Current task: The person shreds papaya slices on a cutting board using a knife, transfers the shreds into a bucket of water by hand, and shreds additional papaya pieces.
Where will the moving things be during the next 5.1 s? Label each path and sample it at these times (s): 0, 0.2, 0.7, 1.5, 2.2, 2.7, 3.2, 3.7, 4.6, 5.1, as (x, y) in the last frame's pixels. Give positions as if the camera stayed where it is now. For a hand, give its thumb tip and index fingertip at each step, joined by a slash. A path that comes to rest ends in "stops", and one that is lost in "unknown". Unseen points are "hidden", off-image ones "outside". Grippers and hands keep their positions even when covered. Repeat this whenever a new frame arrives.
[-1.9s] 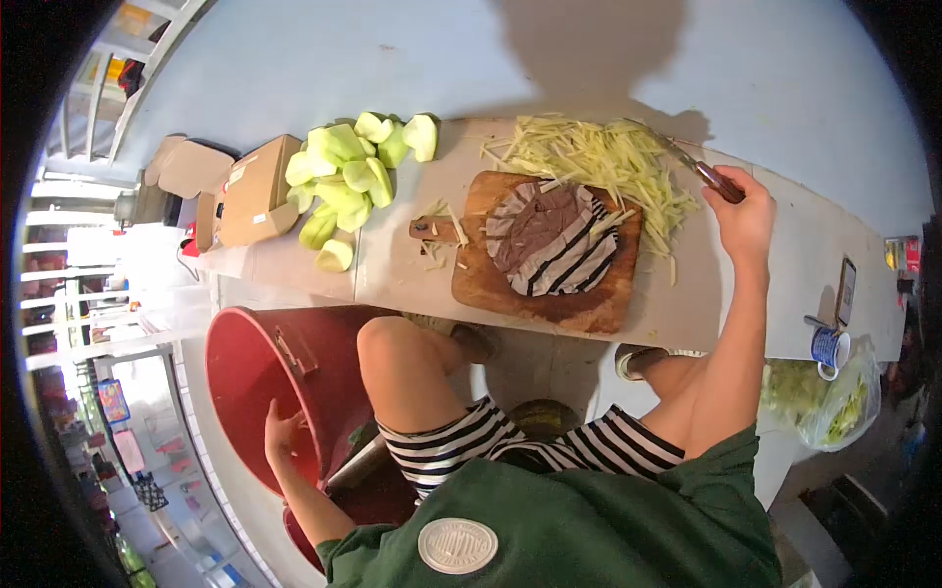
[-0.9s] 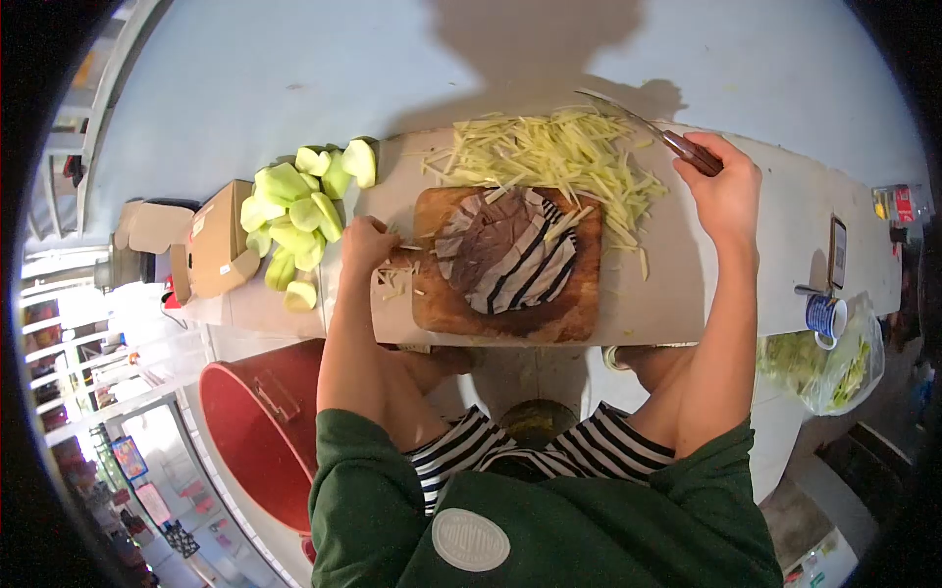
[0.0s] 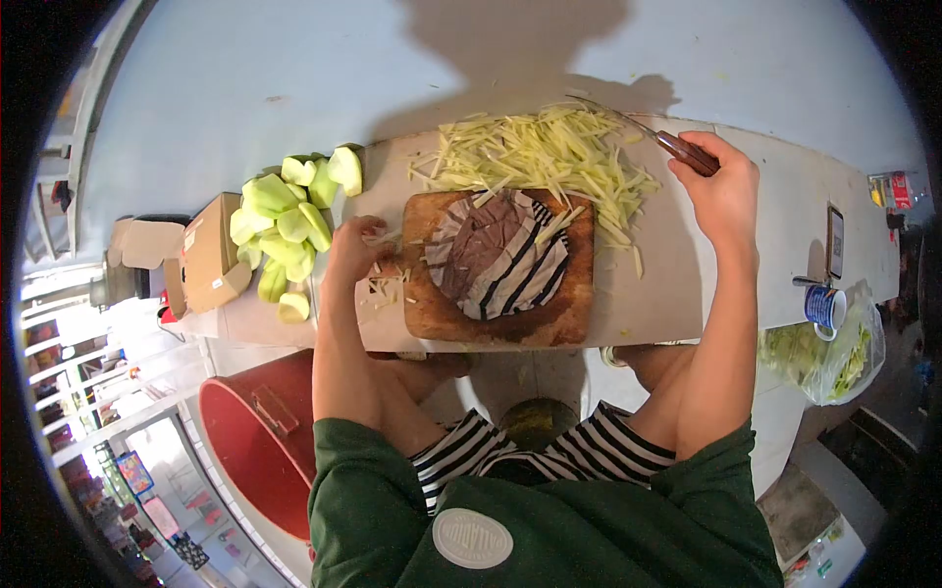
knife with wooden handle: (648, 132) (648, 133) (656, 135) (687, 138) (678, 133) (668, 131) (666, 138) (668, 137) (677, 128) (681, 134)
handful of papaya shreds: hidden hidden hidden (543, 138) (533, 116) (332, 175) (255, 462) hidden hidden hidden
left hand: (388, 247)/(380, 225) (379, 236)/(378, 224) (419, 163)/(413, 155) (599, 176)/(550, 117) (557, 131)/(540, 107) (329, 171)/(324, 148) (238, 451)/(247, 439) (212, 382)/(228, 398) (556, 194)/(543, 155) (563, 175)/(541, 148)
right hand: (678, 163)/(686, 140) (677, 160)/(683, 139) (684, 164)/(691, 141) (713, 169)/(720, 150) (704, 164)/(712, 143) (697, 166)/(707, 141) (696, 173)/(706, 149) (694, 169)/(705, 147) (704, 159)/(712, 138) (705, 165)/(714, 143)

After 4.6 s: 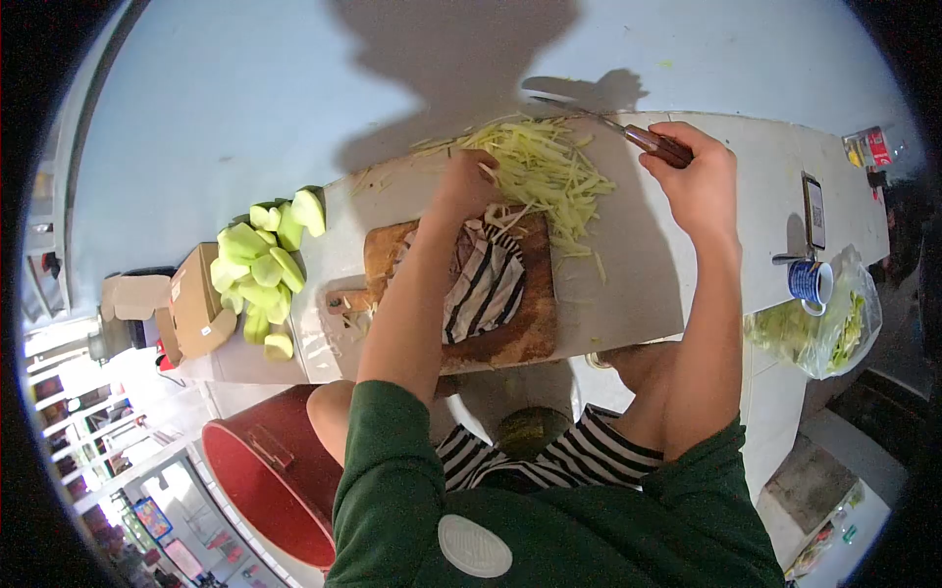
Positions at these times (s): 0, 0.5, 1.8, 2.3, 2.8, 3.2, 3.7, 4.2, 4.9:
knife with wooden handle: (615, 128) (620, 133) (630, 130) (637, 133) (651, 126) (656, 132) (651, 132) (667, 126) (699, 134)
handful of papaya shreds: (545, 169) (545, 169) (557, 176) (568, 174) (393, 141) (196, 483) hidden hidden hidden
left hand: (508, 210)/(492, 172) (512, 191)/(489, 166) (571, 227)/(571, 154) (566, 183)/(570, 161) (416, 176)/(395, 145) (198, 471)/(186, 461) (254, 472)/(250, 470) (634, 291)/(653, 250) (571, 149)/(564, 126)
right hand: (648, 156)/(655, 132) (650, 162)/(658, 137) (661, 161)/(668, 138) (667, 164)/(675, 140) (678, 159)/(687, 134) (683, 162)/(693, 138) (678, 166)/(688, 141) (689, 158)/(702, 138) (722, 169)/(732, 149)

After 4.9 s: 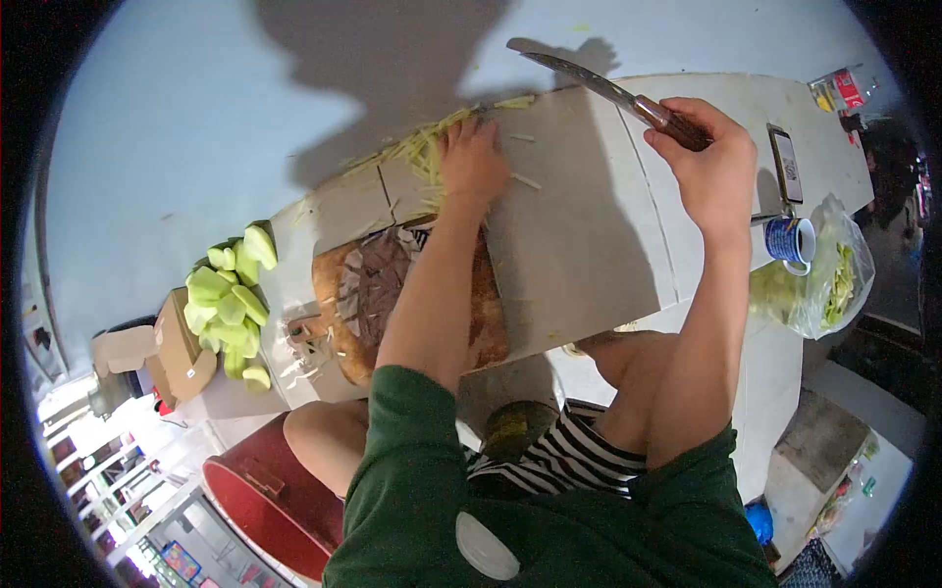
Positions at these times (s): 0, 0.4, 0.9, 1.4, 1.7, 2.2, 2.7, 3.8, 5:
knife with wooden handle: (623, 98) (626, 102) (621, 94) (596, 95) (602, 96) (605, 95) (592, 98) (604, 105) (595, 90)
handful of papaya shreds: (439, 153) (428, 159) (423, 157) (440, 161) (455, 158) (457, 171) (472, 171) (241, 538) hidden
left hand: (499, 139)/(490, 117) (452, 148)/(431, 129) (496, 156)/(495, 126) (444, 171)/(414, 145) (474, 162)/(441, 130) (479, 202)/(456, 133) (481, 192)/(472, 149) (233, 523)/(233, 523) (445, 200)/(410, 171)
right hand: (655, 133)/(666, 109) (657, 138)/(670, 114) (653, 128)/(664, 104) (628, 127)/(640, 102) (636, 132)/(647, 106) (643, 130)/(653, 104) (627, 130)/(638, 104) (634, 136)/(646, 111) (626, 122)/(641, 95)

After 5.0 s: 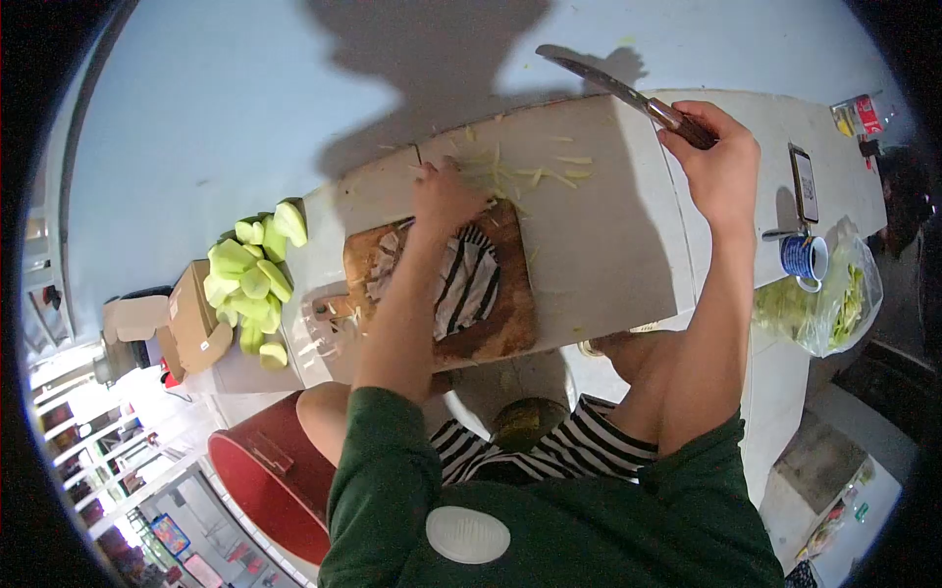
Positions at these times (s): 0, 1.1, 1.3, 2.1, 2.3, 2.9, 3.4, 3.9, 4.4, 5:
knife with wooden handle: (639, 100) (643, 107) (642, 104) (631, 106) (631, 107) (640, 105) (640, 110) (617, 121) (639, 104) (640, 103)
handful of papaya shreds: (508, 176) (551, 183) (566, 178) (565, 213) (563, 200) (536, 171) (204, 467) hidden hidden hidden
handful of papaya shreds: hidden hidden hidden hidden hidden hidden (559, 203) (559, 203) (566, 211) (572, 218)
left hand: (483, 191)/(450, 161) (559, 166)/(536, 107) (560, 215)/(579, 155) (546, 206)/(556, 201) (551, 199)/(551, 181) (536, 179)/(525, 172) (198, 454)/(193, 447) (239, 466)/(240, 467) (591, 194)/(576, 137) (570, 230)/(570, 214)
right hand: (665, 132)/(679, 108) (674, 140)/(685, 117) (670, 137)/(681, 114) (662, 139)/(672, 114) (661, 140)/(672, 115) (668, 139)/(680, 115) (671, 145)/(682, 120) (650, 152)/(660, 129) (666, 137)/(678, 113) (667, 137)/(679, 114)

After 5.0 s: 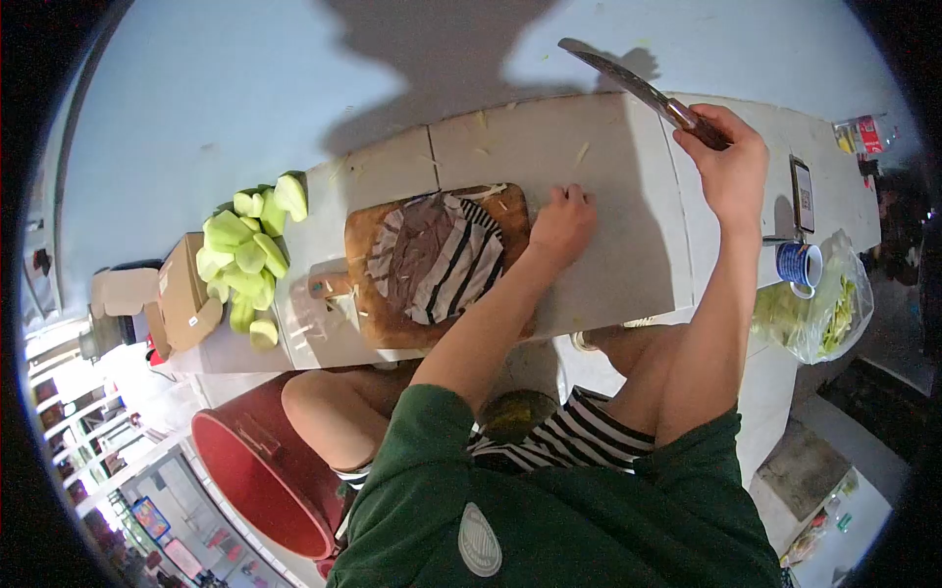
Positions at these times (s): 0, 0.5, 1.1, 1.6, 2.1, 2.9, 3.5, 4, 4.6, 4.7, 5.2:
knife with wooden handle: (656, 100) (649, 103) (545, 153) (471, 277) (489, 271) (485, 273) (485, 275) (484, 277) (471, 291) (471, 287) (475, 296)
left hand: (575, 220)/(576, 204) (571, 218)/(560, 204) (230, 485)/(223, 479) (262, 494)/(257, 487) (364, 431)/(312, 422) (310, 425)/(301, 415) (243, 469)/(246, 458) (244, 472)/(249, 468) (265, 474)/(256, 459) (274, 473)/(270, 459) (275, 468)/(273, 460)
right hand: (681, 133)/(693, 114) (676, 134)/(688, 112) (580, 176)/(585, 149) (505, 298)/(503, 272) (520, 300)/(517, 273) (514, 300)/(510, 271) (513, 302)/(513, 272) (517, 303)/(516, 274) (501, 314)/(499, 287) (502, 311)/(499, 286) (501, 317)/(496, 293)

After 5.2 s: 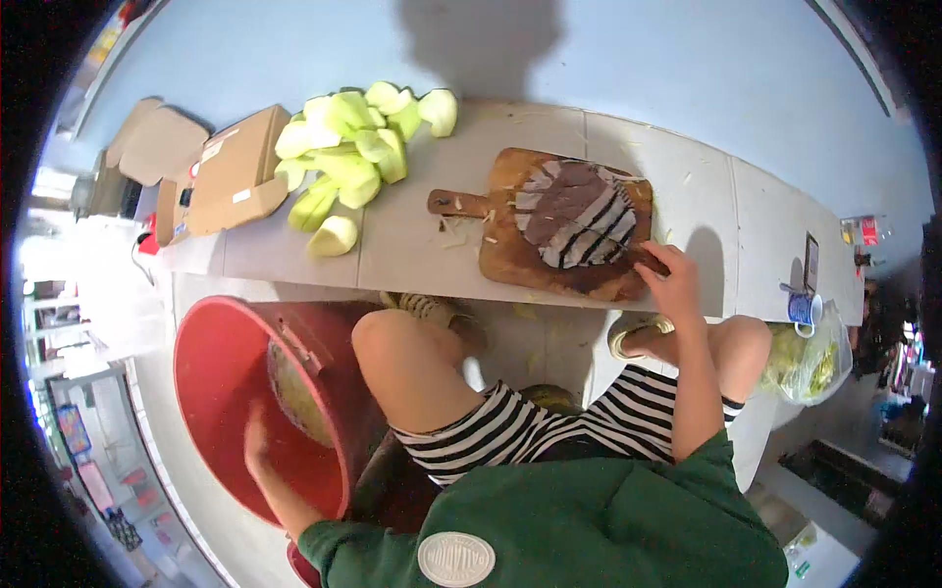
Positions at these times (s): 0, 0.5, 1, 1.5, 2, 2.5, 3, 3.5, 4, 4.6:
knife with wooden handle: (624, 245) (623, 241) (624, 243) (625, 245) (618, 242) (602, 232) (585, 256) (586, 251) (582, 251) (590, 238)
peeled green papaya slice: hidden hidden hidden (360, 178) (358, 174) (531, 222) (563, 243) (562, 228) stops
left hand: (262, 410)/(259, 400) (224, 395)/(226, 394) (281, 221)/(287, 212) (369, 188)/(348, 147) (346, 165)/(337, 153) (518, 225)/(523, 213) (563, 233)/(556, 238) (559, 229)/(546, 214) (557, 235)/(548, 214) (563, 239)/(549, 214)
right hand: (642, 267)/(644, 246) (643, 264)/(645, 241) (643, 265)/(647, 241) (643, 263)/(645, 243) (641, 267)/(645, 246) (621, 272)/(631, 254) (597, 290)/(607, 270) (593, 278)/(603, 263) (588, 301)/(601, 263) (598, 466)/(575, 413)

